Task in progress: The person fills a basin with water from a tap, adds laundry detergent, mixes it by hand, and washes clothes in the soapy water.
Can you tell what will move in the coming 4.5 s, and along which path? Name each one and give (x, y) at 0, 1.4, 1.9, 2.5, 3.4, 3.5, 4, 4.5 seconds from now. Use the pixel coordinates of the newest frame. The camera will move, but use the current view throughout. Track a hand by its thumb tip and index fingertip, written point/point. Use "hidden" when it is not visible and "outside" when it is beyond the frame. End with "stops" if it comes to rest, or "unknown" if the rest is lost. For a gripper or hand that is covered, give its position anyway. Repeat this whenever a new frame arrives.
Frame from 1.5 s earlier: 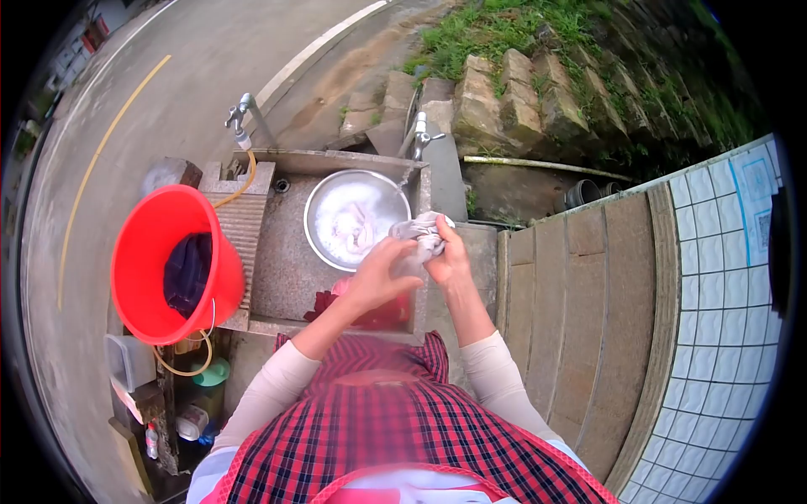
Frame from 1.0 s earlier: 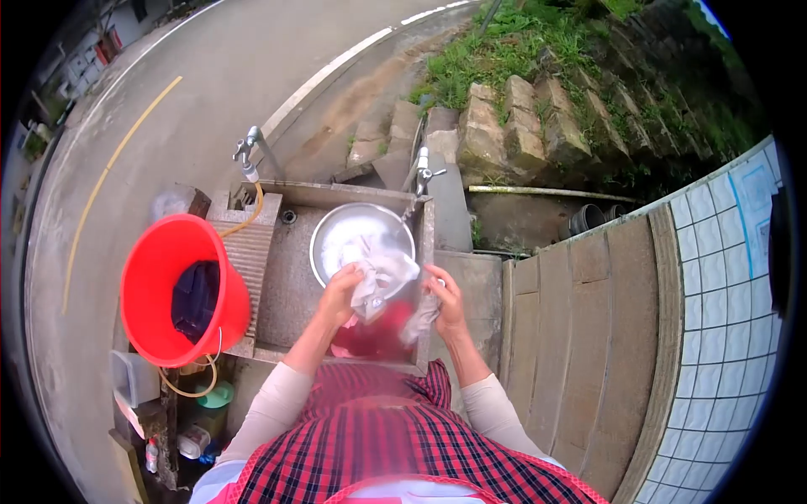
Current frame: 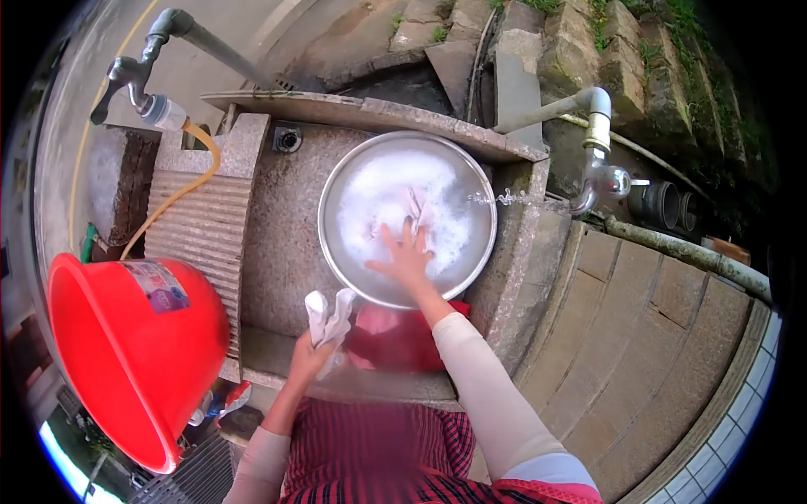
pair of white socks: (328, 328) (307, 324) (306, 319) (401, 227) (361, 253) (364, 242) (366, 249) (346, 251)
small white cloth: (411, 212) (410, 232) (418, 239) (451, 356) stops
left hand: (334, 342)/(334, 328) (315, 328)/(315, 318) (317, 329)/(317, 319) (400, 265)/(388, 232) (379, 231)/(385, 228) (383, 233)/(386, 233) (374, 226)/(377, 223) (386, 235)/(387, 227)
right hand: (386, 260)/(391, 244) (404, 241)/(403, 211) (408, 246)/(414, 234) (435, 336)/(439, 300) (360, 252)/(369, 251) (378, 229)/(385, 231) (376, 231)/(383, 225) (367, 245)/(373, 256)

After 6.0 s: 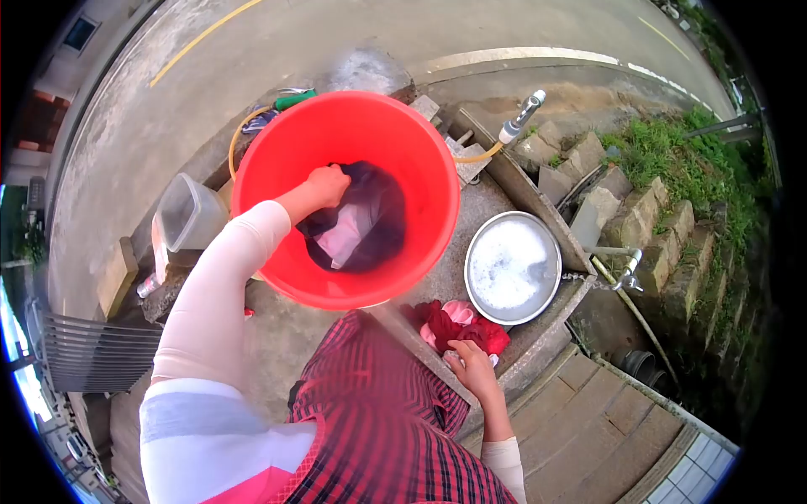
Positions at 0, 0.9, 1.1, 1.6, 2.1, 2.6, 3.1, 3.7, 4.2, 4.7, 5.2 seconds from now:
dark blue jeans: (356, 217) (348, 179) (428, 324) (705, 284) outside outside outside (490, 483) outside outside (548, 500)
chrome tap lever handle: (636, 285) (636, 285) (636, 285) (636, 285) (636, 285) (636, 285) (636, 285) (639, 266) (625, 299) stops

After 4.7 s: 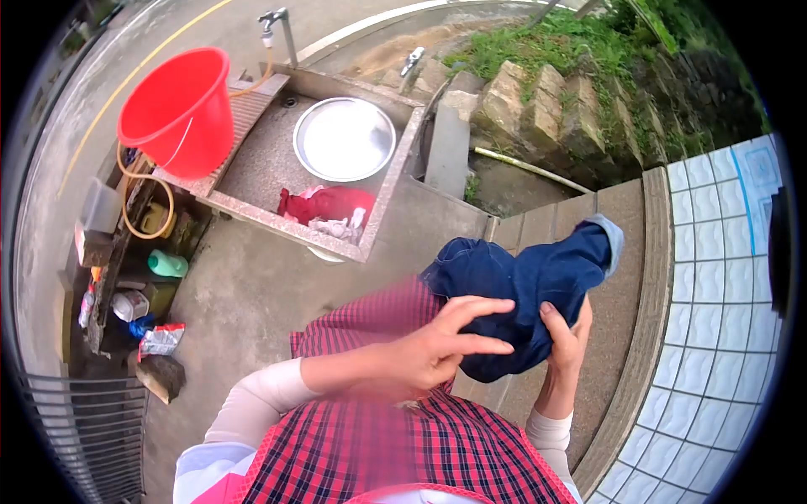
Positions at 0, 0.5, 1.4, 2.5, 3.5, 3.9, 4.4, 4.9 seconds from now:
dark blue jeans: (523, 296) (484, 270) (492, 281) (465, 296) (446, 307) (447, 307) (478, 333) (485, 295)
left hand: (469, 362)/(502, 336) (500, 288)/(495, 252) (491, 292)/(485, 276) (479, 301)/(477, 291) (465, 307)/(453, 284) (471, 320)/(469, 306) (464, 311)/(458, 304) (459, 280)/(455, 273)
right hand: (537, 308)/(544, 280) (488, 330)/(491, 308) (504, 317)/(512, 301) (485, 327)/(483, 312) (492, 305)/(482, 299) (477, 300)/(484, 299) (491, 311)/(483, 305) (501, 283)/(511, 287)

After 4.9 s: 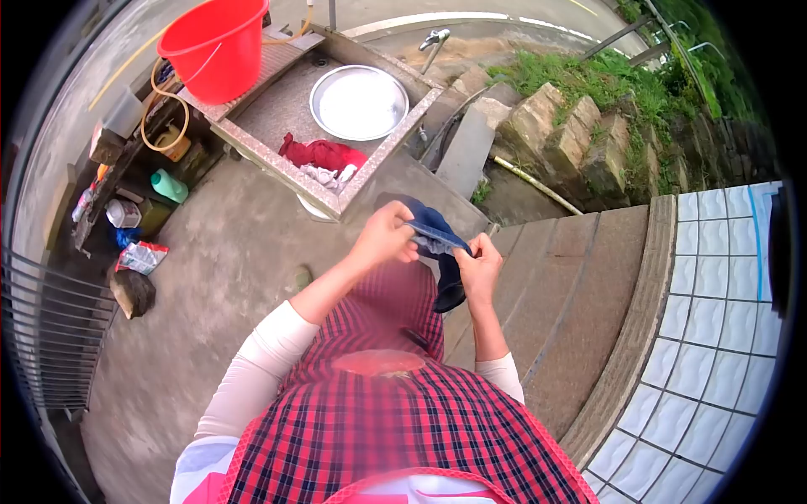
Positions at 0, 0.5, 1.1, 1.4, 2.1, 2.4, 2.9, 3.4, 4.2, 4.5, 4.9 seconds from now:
dark blue jeans: (436, 252) (491, 252) (544, 226) (574, 209) (628, 179) (476, 125) (482, 120) (393, 126) (350, 108) (349, 118) (353, 108)
left hand: (409, 225)/(407, 218) (484, 236)/(487, 222) (565, 174)/(573, 173) (611, 153)/(620, 98) (469, 109)/(471, 92) (518, 77)/(513, 76) (385, 94)/(382, 112) (370, 78)/(372, 84) (350, 99)/(355, 93) (349, 107)/(353, 102) (342, 100)/(343, 97)
right hand: (459, 246)/(469, 253) (511, 234)/(508, 232) (597, 198)/(600, 206) (652, 165)/(653, 173) unknown

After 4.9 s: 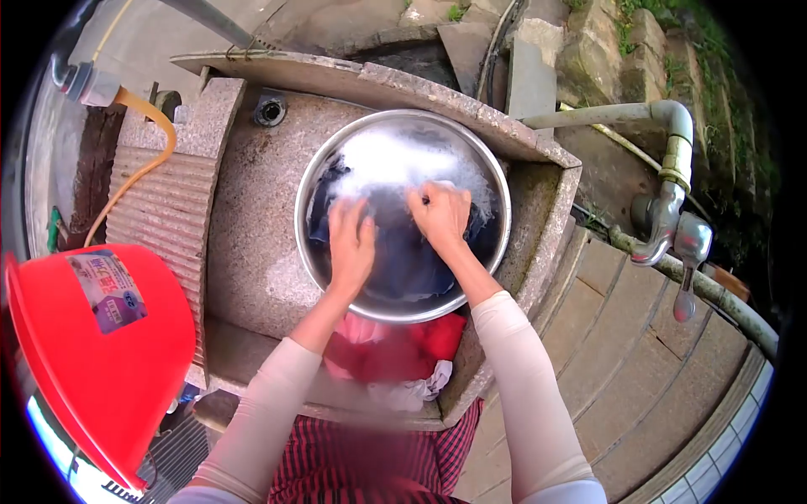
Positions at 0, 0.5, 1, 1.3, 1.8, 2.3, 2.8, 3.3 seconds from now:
dark blue jeans: (401, 246) (406, 242) (396, 245) (387, 250) (427, 264) (399, 251) (398, 235) (429, 253)
left hand: (368, 229)/(365, 212) (359, 221)/(352, 203) (397, 211)/(392, 180) (389, 210)/(387, 190) (407, 248)/(407, 224) (377, 262)/(384, 222) (397, 212)/(391, 188) (432, 199)/(439, 170)
right hand: (409, 196)/(424, 205) (392, 323)/(379, 308) (406, 228)/(433, 212) (405, 224)/(427, 215) (459, 256)/(464, 230) (399, 264)/(415, 230) (406, 214)/(413, 214) (474, 231)/(486, 232)

